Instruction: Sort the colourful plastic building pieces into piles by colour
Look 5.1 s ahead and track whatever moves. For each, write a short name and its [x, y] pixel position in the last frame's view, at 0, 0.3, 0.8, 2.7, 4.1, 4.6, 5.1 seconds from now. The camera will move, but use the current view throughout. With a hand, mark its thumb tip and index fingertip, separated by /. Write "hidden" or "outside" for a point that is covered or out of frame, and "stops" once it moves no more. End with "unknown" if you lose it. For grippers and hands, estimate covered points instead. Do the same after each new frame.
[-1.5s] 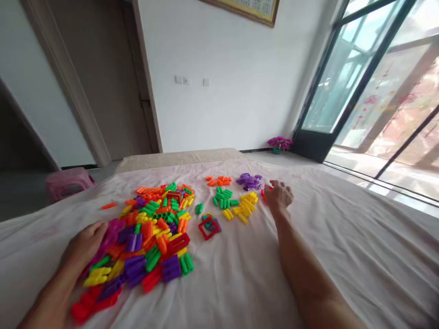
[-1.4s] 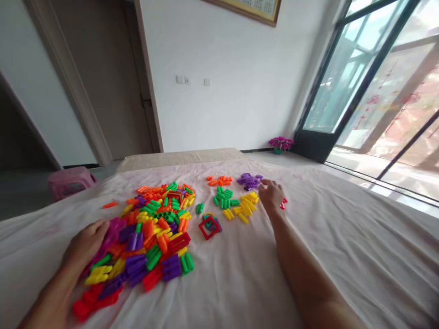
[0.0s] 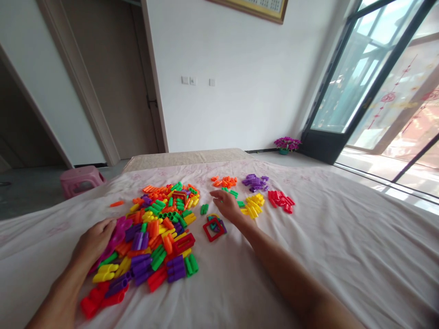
small green double-tube piece: [204, 209] [209, 204] [217, 197] hidden hidden hidden hidden
flat red rectangular piece: [183, 244] [183, 244] [183, 244] [183, 244] [207, 212] stops
yellow tube block: [187, 253] [187, 253] [187, 253] [187, 253] [184, 246] [188, 227] hidden
right hand: [214, 201]/[209, 195] [201, 216]/[195, 213] [217, 199]/[211, 192] [189, 250]/[183, 241] [185, 257]/[182, 239] [190, 230]/[188, 227] [235, 201]/[236, 203]

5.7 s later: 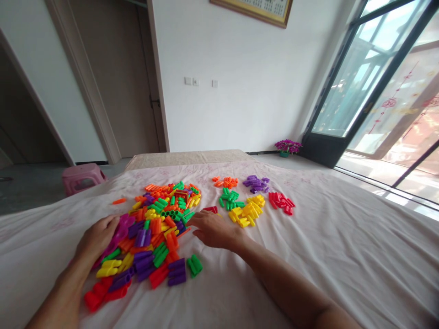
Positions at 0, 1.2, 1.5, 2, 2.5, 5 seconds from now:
small yellow tube piece: hidden [178, 229] [199, 214] hidden hidden hidden
left hand: [118, 217]/[120, 219] [117, 216]/[119, 219] [117, 217]/[119, 219] [117, 216]/[119, 219] [120, 217]/[121, 217] [109, 219]/[112, 222]
right hand: [196, 234]/[186, 229] [184, 230]/[185, 230] [205, 214]/[205, 215] [227, 211]/[224, 211] [179, 283]/[180, 257] [234, 191]/[231, 188]

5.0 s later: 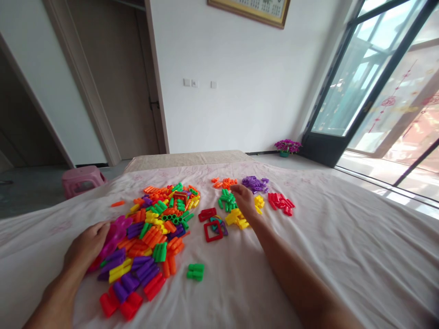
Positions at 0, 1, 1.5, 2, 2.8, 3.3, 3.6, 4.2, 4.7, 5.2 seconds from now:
small purple tube piece: [180, 230] [180, 233] [189, 220] [229, 185] hidden hidden hidden hidden hidden hidden
small green tube piece: hidden hidden hidden [189, 220] [187, 223] [193, 215] [217, 196] hidden hidden hidden
green single peg: hidden hidden [190, 231] [190, 231] [190, 231] [190, 231] [190, 231] [189, 234] [191, 231] [200, 220]
right hand: [233, 192]/[230, 189] [183, 239]/[180, 236] [195, 221]/[190, 218] [228, 190]/[228, 186] [188, 229]/[179, 218] [197, 217]/[189, 214] [220, 197]/[214, 190] [187, 239]/[185, 235] [192, 232]/[189, 231] [201, 220]/[197, 220]

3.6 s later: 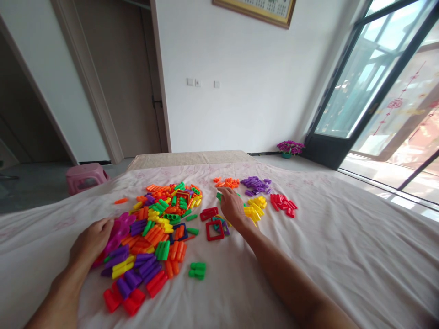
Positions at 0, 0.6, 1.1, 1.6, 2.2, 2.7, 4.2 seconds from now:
green single peg: [193, 231] [191, 233] [193, 230] [202, 219] hidden hidden hidden
right hand: [223, 197]/[216, 190] [189, 238]/[187, 234] [194, 231]/[191, 230] [203, 219]/[199, 220] [201, 224]/[196, 225] [200, 226]/[198, 230] [200, 227]/[197, 230]

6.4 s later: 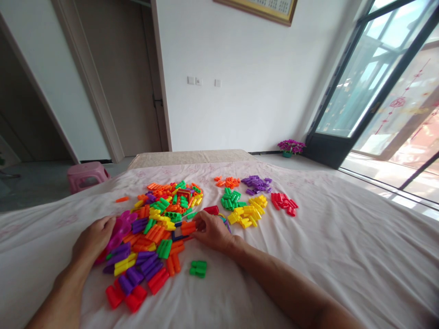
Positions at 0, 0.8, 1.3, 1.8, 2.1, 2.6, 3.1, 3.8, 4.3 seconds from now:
orange tube block: [189, 228] [207, 208] [213, 200] [216, 195] [207, 197] stops
red square frame piece: [216, 229] [216, 229] [216, 229] [216, 229] [216, 229] [216, 229] [212, 238] [209, 240] [209, 240]
right hand: [195, 235]/[195, 225] [208, 212]/[211, 205] [213, 205]/[217, 199] [217, 201]/[220, 194] [217, 202]/[218, 194] [216, 210]/[210, 208] [208, 220]/[201, 223] [209, 215]/[204, 217] [207, 218]/[201, 217]

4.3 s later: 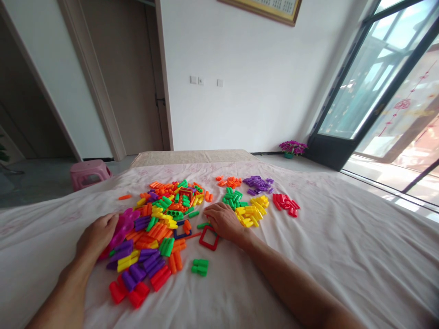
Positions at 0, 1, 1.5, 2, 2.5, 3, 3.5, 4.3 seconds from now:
red square frame piece: [209, 239] [209, 239] hidden hidden hidden [212, 236] [215, 231] [220, 224]
right hand: [208, 217]/[203, 216] [204, 220]/[198, 213] [195, 241]/[188, 235] [196, 238]/[187, 236] [198, 236]/[191, 237] [207, 222]/[206, 222] [213, 225]/[204, 223] [219, 220]/[209, 218]

